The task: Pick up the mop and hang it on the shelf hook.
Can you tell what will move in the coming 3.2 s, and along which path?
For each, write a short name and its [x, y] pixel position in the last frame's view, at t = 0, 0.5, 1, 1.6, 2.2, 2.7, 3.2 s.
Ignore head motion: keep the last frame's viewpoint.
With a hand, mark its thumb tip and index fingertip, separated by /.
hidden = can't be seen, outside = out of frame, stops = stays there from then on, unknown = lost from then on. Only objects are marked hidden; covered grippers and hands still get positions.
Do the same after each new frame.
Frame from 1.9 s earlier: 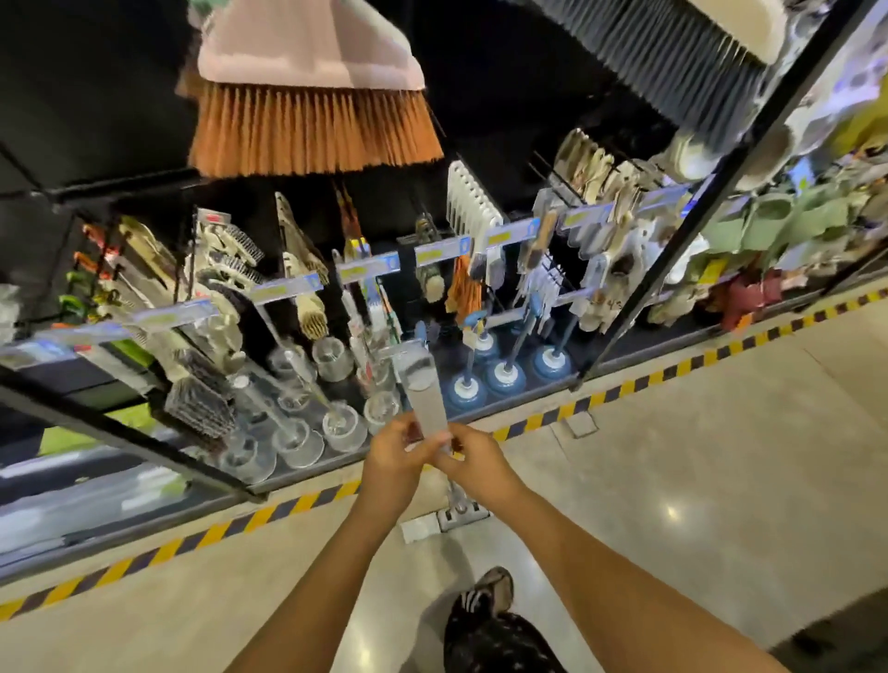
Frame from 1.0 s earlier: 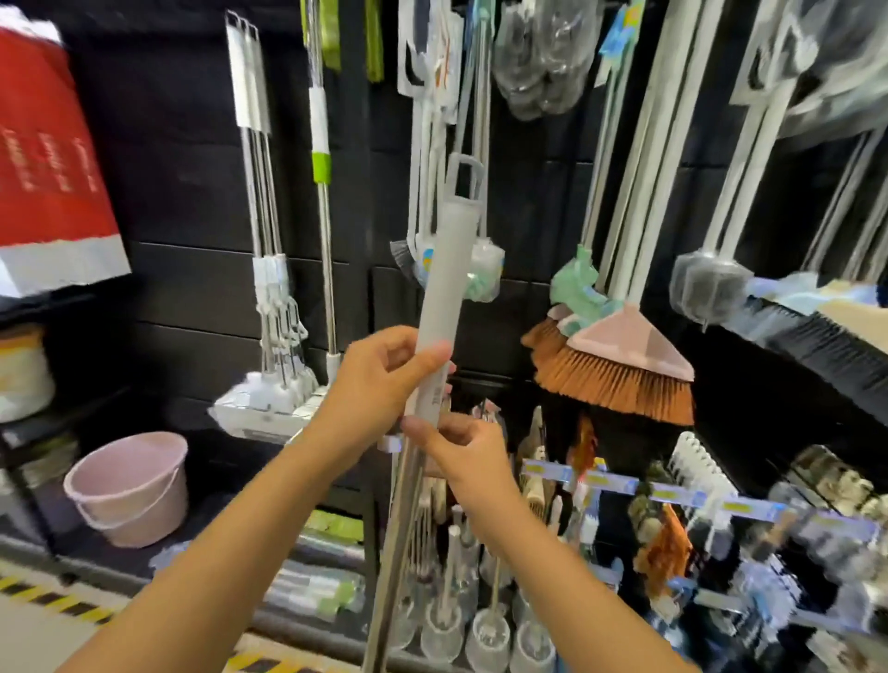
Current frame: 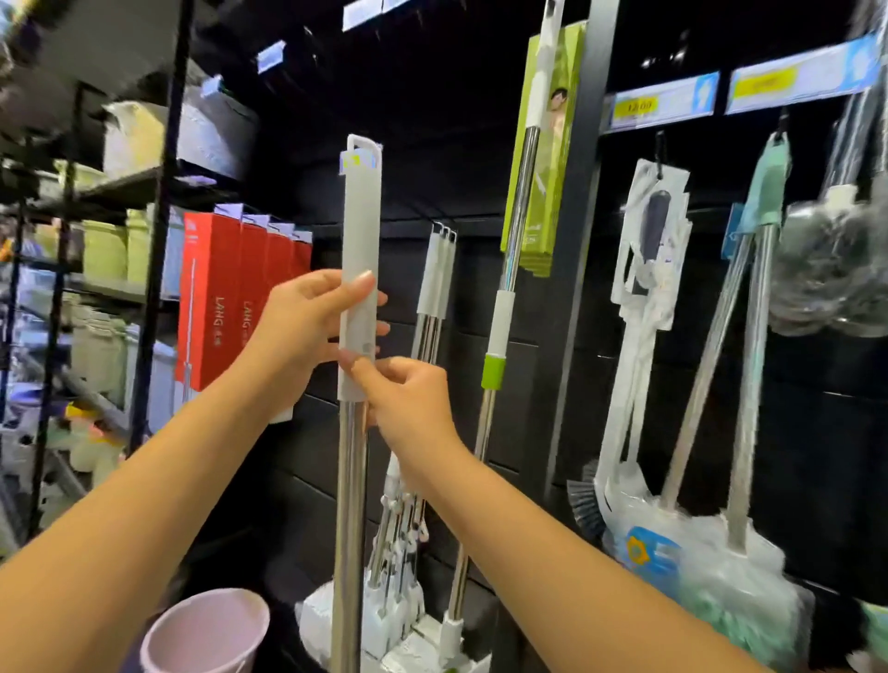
white mop with steel handle: [352, 437] [296, 356] [296, 321] [346, 302] [361, 289] [376, 304] [398, 314]
left hand: [372, 272]/[380, 280] [317, 252]/[328, 262] [321, 245]/[331, 250] [354, 234]/[365, 238] [362, 227]/[371, 228] [382, 251]/[390, 257] [406, 260]/[404, 249]
right hand: [341, 349]/[344, 382] [294, 303]/[294, 330] [297, 283]/[294, 298] [342, 268]/[339, 276] [354, 259]/[358, 268] [374, 279]/[381, 299] [398, 293]/[393, 312]

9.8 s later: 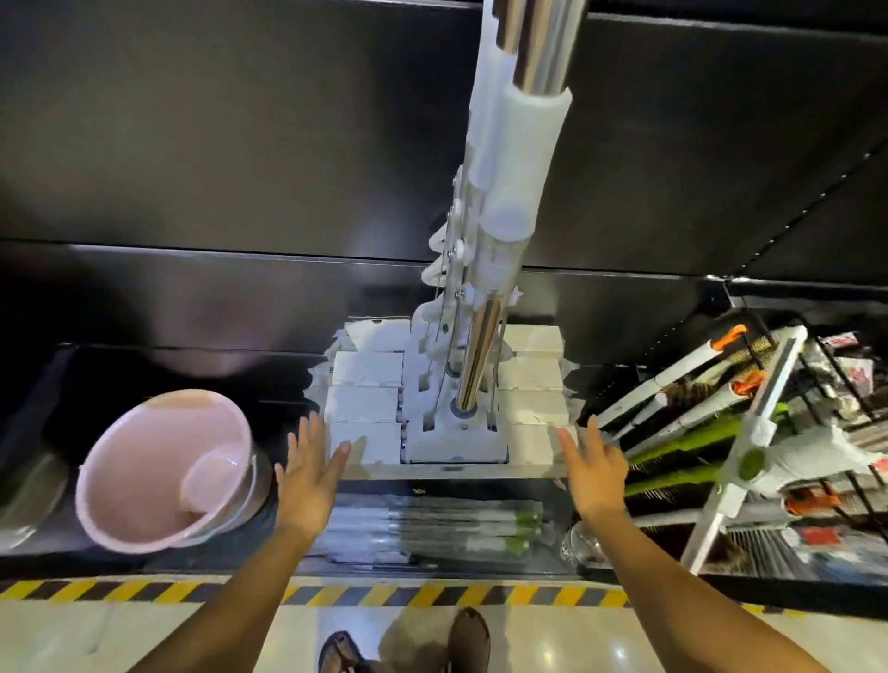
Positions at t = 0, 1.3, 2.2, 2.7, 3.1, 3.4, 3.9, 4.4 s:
left hand: [345, 443]/[316, 408] [337, 366]/[331, 351] [355, 343]/[341, 325] [347, 356]/[315, 335] [321, 396]/[289, 336] [199, 368]/[136, 258] unknown
right hand: [554, 427]/[590, 417] [551, 380]/[559, 376] [545, 358]/[564, 347] [555, 374]/[579, 370] [525, 423]/[574, 375] [501, 406]/[597, 324] unknown

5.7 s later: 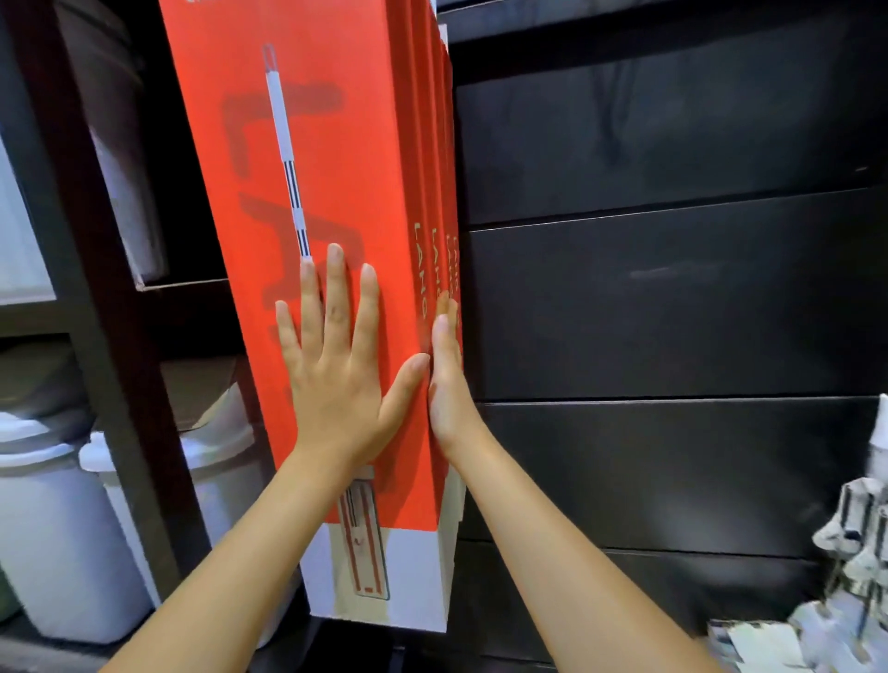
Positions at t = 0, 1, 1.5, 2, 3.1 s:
right hand: [429, 311]/[437, 289] [456, 308]/[448, 294] [447, 318]/[460, 309] [445, 318]/[452, 312] [459, 328]/[461, 333]

